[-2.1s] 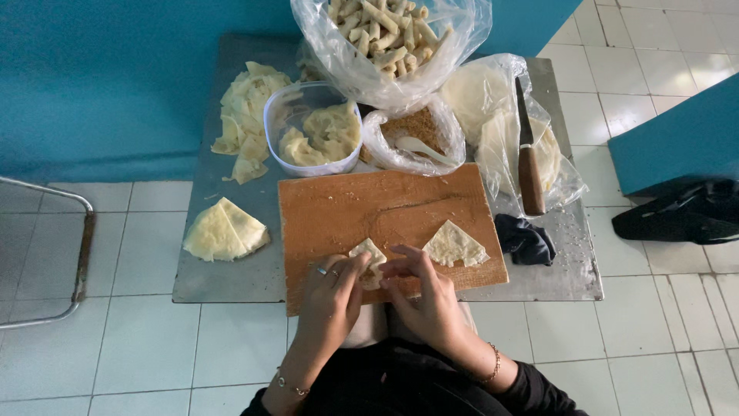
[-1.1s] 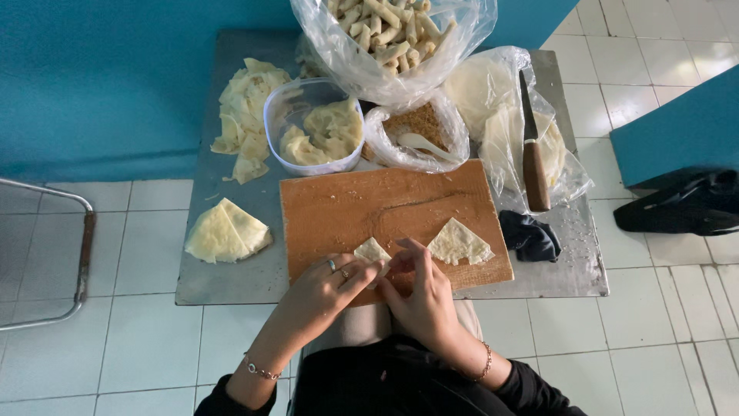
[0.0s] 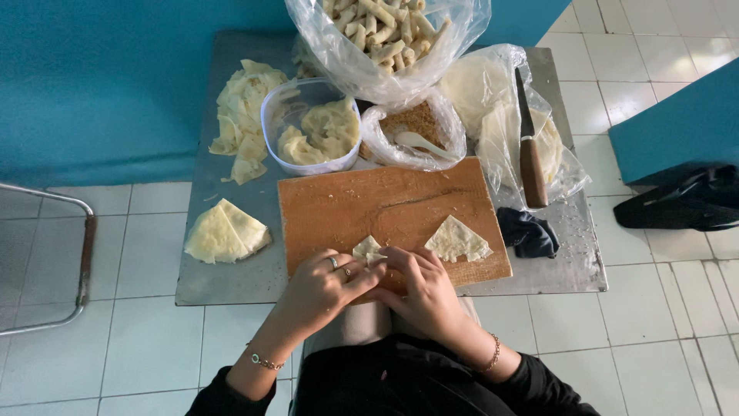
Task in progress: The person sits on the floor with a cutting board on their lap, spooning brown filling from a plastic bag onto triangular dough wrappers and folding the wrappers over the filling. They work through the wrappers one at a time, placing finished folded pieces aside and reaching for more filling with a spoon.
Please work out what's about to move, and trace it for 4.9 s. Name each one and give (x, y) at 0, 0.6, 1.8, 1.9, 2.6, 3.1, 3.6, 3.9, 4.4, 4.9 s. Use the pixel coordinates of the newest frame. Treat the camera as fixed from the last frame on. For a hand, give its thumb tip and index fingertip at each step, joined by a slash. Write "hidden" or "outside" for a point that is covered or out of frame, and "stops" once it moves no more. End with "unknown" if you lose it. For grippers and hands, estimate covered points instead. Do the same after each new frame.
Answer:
triangular dough wrapper: (368, 252) (371, 253) (378, 254) (377, 250) (376, 245) (373, 245) (372, 243) (371, 238) (375, 234) (417, 141)
left hand: (364, 285)/(380, 266) (357, 261)/(362, 257) (358, 267)/(367, 266) (361, 261)/(366, 262) (360, 262)/(360, 257) (358, 259)/(371, 240) (357, 251)/(367, 239) (356, 245)/(364, 230) (369, 244)/(371, 222) (365, 242)/(355, 248)
right hand: (379, 290)/(389, 251) (381, 268)/(377, 258) (384, 274)/(383, 260) (384, 273)/(381, 263) (382, 266)/(380, 250) (387, 267)/(380, 249) (388, 263)/(376, 239) (391, 260)/(377, 238) (384, 244)/(377, 225) (435, 158)/(442, 139)

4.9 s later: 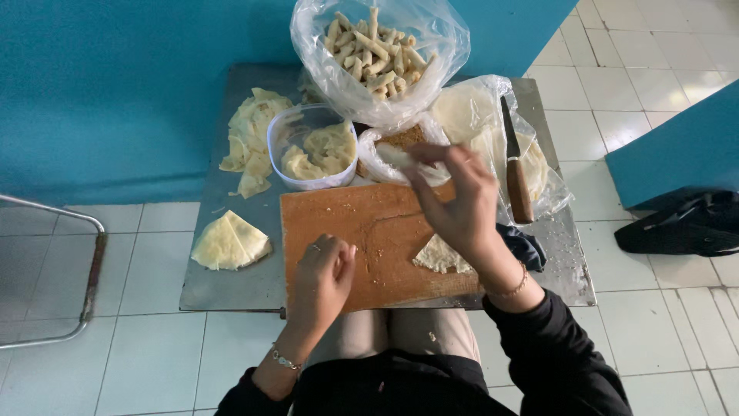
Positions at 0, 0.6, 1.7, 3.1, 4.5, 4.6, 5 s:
triangular dough wrapper: (441, 257) (441, 257) (441, 257) (459, 251) stops
white plastic spoon: (414, 162) (418, 163) (414, 158) (488, 237) (497, 232) stops
left hand: (353, 251)/(343, 256) (414, 258)/(395, 244) (429, 252)/(432, 232) (441, 265)/(460, 237) (448, 257)/(452, 242) (449, 255)/(452, 245) (453, 253)/(448, 250)
right hand: (410, 170)/(415, 153) (431, 169)/(433, 160) (423, 155)/(415, 149) (519, 231)/(512, 226) (533, 236)/(524, 225) stops

